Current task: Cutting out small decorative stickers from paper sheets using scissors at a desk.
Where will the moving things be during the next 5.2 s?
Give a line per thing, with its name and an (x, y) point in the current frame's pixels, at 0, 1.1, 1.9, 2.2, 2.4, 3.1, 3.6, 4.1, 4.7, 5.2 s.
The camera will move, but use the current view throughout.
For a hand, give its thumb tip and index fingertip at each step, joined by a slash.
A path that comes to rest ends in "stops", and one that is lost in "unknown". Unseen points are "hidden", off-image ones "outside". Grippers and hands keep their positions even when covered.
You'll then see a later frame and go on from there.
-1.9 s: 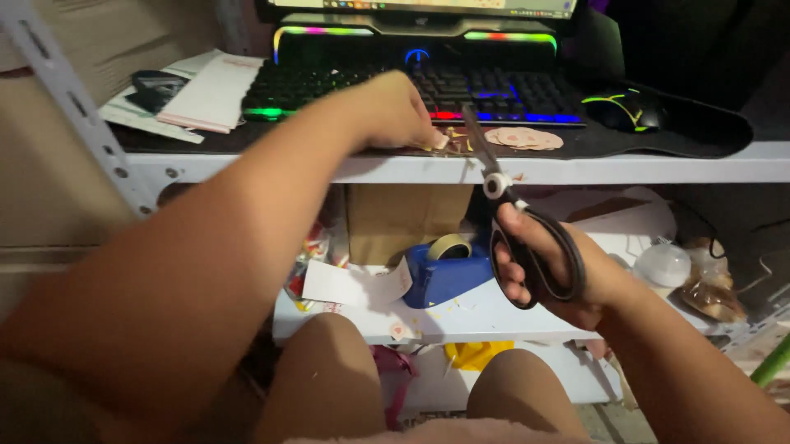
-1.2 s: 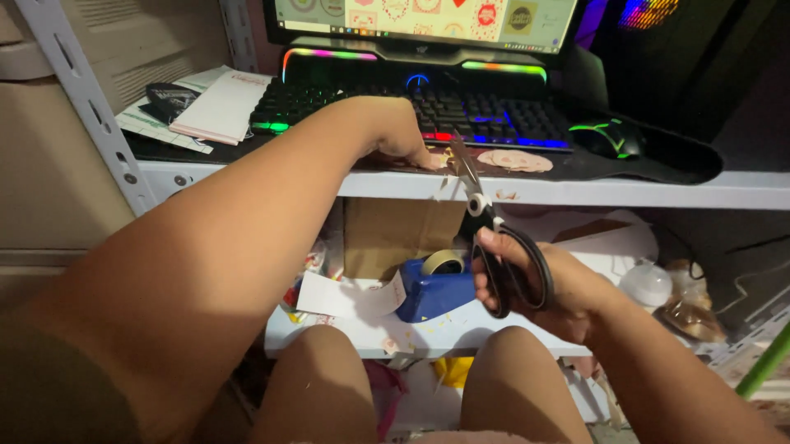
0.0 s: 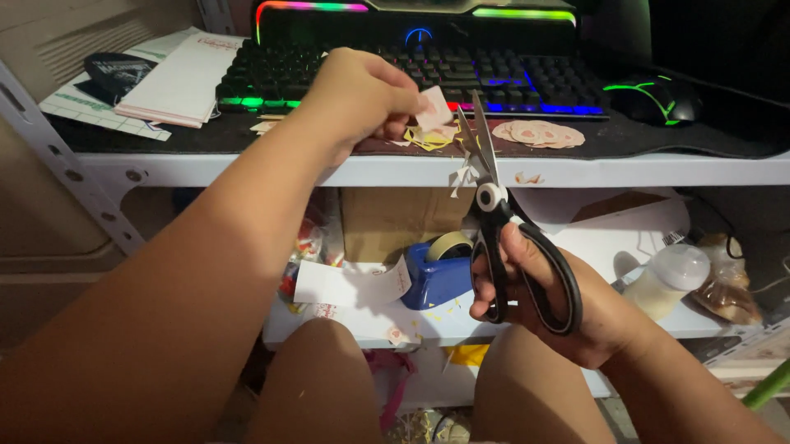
black and white scissors: (491, 205) (486, 191) stops
pink heart sticker: (433, 109) (464, 127) (463, 127) (461, 126) (458, 125) (458, 121) (457, 120) (454, 118) stops
left hand: (427, 107)/(419, 101) (456, 135)/(464, 127) (455, 133)/(464, 126) (454, 129)/(463, 122) (457, 129)/(462, 120) (455, 120)/(456, 112) (446, 116)/(451, 104) (441, 108)/(445, 103) (454, 121)/(447, 101) (449, 109)/(439, 98)
right hand: (511, 229)/(478, 272) (511, 205)/(474, 270) (515, 204)/(483, 271) (515, 206)/(484, 272) (514, 208)/(484, 271) (515, 206)/(488, 273) (518, 207)/(496, 274) (517, 205)/(497, 273) stops

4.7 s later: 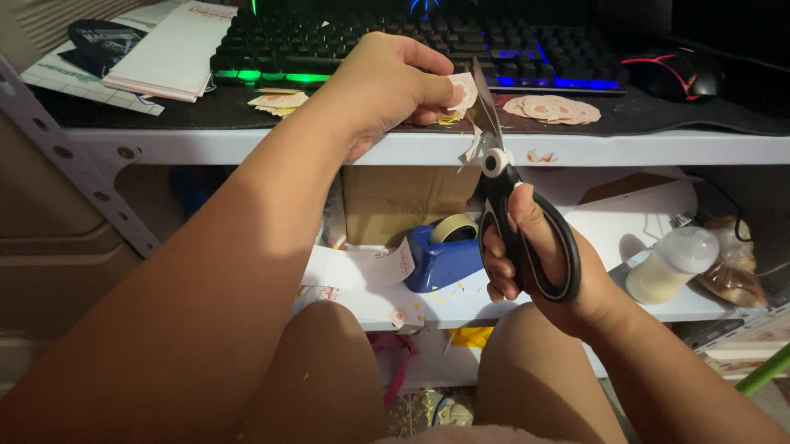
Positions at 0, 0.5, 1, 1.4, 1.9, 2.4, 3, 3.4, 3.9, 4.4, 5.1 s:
left hand: (459, 97)/(452, 76) (454, 84)/(443, 72) (448, 78)/(435, 68) (442, 78)/(432, 66) (442, 84)/(442, 73) (442, 75)/(440, 69) (435, 68)/(439, 66) (447, 81)/(437, 66) (447, 82)/(442, 71) stops

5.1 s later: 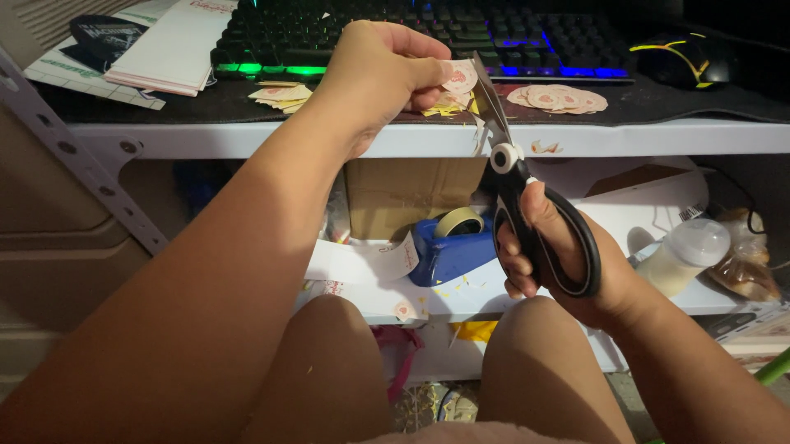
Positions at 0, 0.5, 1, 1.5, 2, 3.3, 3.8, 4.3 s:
right hand: (535, 183)/(519, 254) (537, 185)/(526, 256) (533, 183)/(516, 255) (539, 186)/(519, 257) (538, 184)/(518, 256) (500, 194)/(505, 251) (509, 188)/(507, 249) (512, 187)/(513, 250)

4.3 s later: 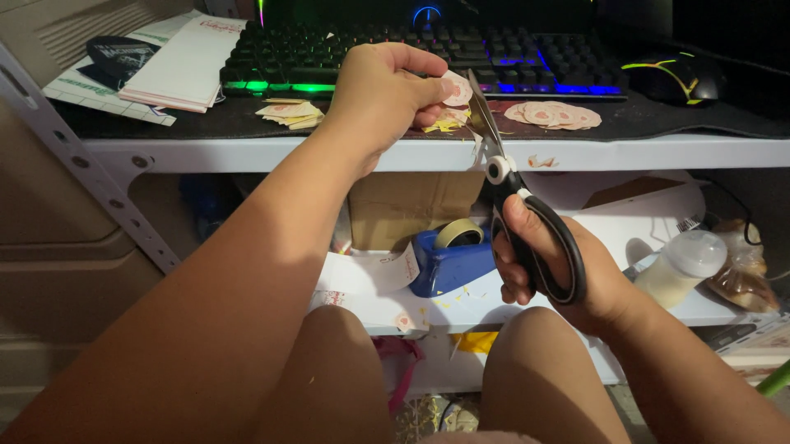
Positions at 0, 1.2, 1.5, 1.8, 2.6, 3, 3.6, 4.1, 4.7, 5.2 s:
left hand: (449, 88)/(445, 75) (440, 82)/(448, 70) (437, 80)/(447, 71) (433, 80)/(445, 71) (433, 87)/(452, 77) (455, 93)/(449, 77) (467, 100)/(461, 96) (464, 96)/(455, 83) (454, 93)/(450, 78) (450, 90)/(446, 74)
right hand: (510, 200)/(512, 261) (521, 195)/(512, 263) (520, 195)/(515, 260) (522, 196)/(520, 262) (527, 197)/(522, 261) (524, 199)/(514, 264) (517, 184)/(491, 250) (522, 187)/(500, 253) (528, 190)/(513, 261) (530, 194)/(521, 264)

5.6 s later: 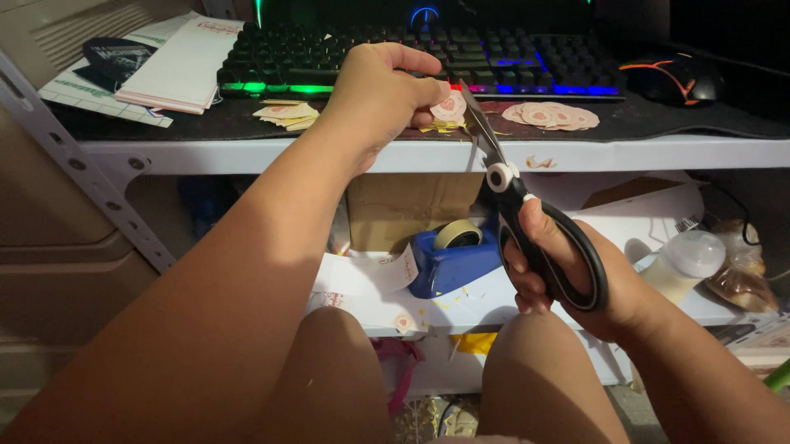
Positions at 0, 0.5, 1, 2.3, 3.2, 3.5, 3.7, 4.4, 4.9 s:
black and white scissors: (502, 185) (503, 190) (503, 190) (441, 166) (545, 153) (531, 169) (527, 167) (498, 190) (500, 193)
pink heart sticker: (448, 106) (443, 107) (436, 100) (404, 121) hidden hidden hidden hidden hidden
left hand: (442, 90)/(440, 73) (443, 90)/(439, 73) (434, 82)/(430, 70) (404, 116)/(401, 106) (467, 73)/(425, 78) (461, 125)/(409, 127) (462, 132)/(406, 117) (450, 133)/(404, 132) (452, 134)/(435, 129)
right hand: (528, 201)/(524, 272) (527, 211)/(530, 277) (516, 213)/(521, 277) (425, 177)/(444, 219) (490, 220)/(493, 224) (484, 230)/(492, 238) (481, 234)/(487, 246) (472, 216)/(489, 269) (467, 234)/(488, 266)

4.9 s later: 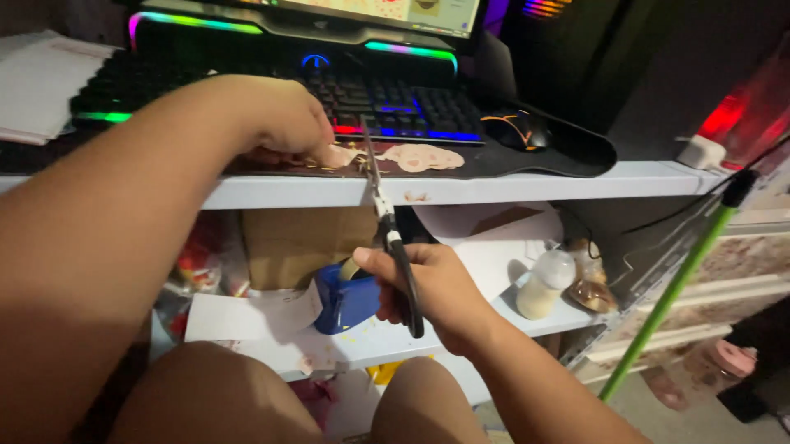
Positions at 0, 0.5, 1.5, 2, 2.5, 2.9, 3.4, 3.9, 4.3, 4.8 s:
black and white scissors: (385, 216) (387, 212) (384, 212) (365, 200) stops
pink heart sticker: (338, 155) (342, 155) (329, 130) (344, 135) (345, 143) stops
left hand: (344, 164)/(329, 160) (340, 166)/(331, 158) (322, 128)/(325, 119) (342, 139)/(341, 111) (347, 147)/(344, 122) (345, 147)/(344, 123) (347, 149)/(344, 124) (348, 146)/(343, 122) (342, 144)/(344, 121) (339, 140)/(340, 122)
right hand: (358, 254)/(380, 282) (359, 251)/(382, 275) (371, 241)/(374, 278) (372, 215)/(350, 261) (363, 214)/(348, 265) (362, 213)/(350, 263) (363, 213)/(350, 263) (361, 213)/(354, 271) (363, 214)/(357, 271) (367, 214)/(360, 276)

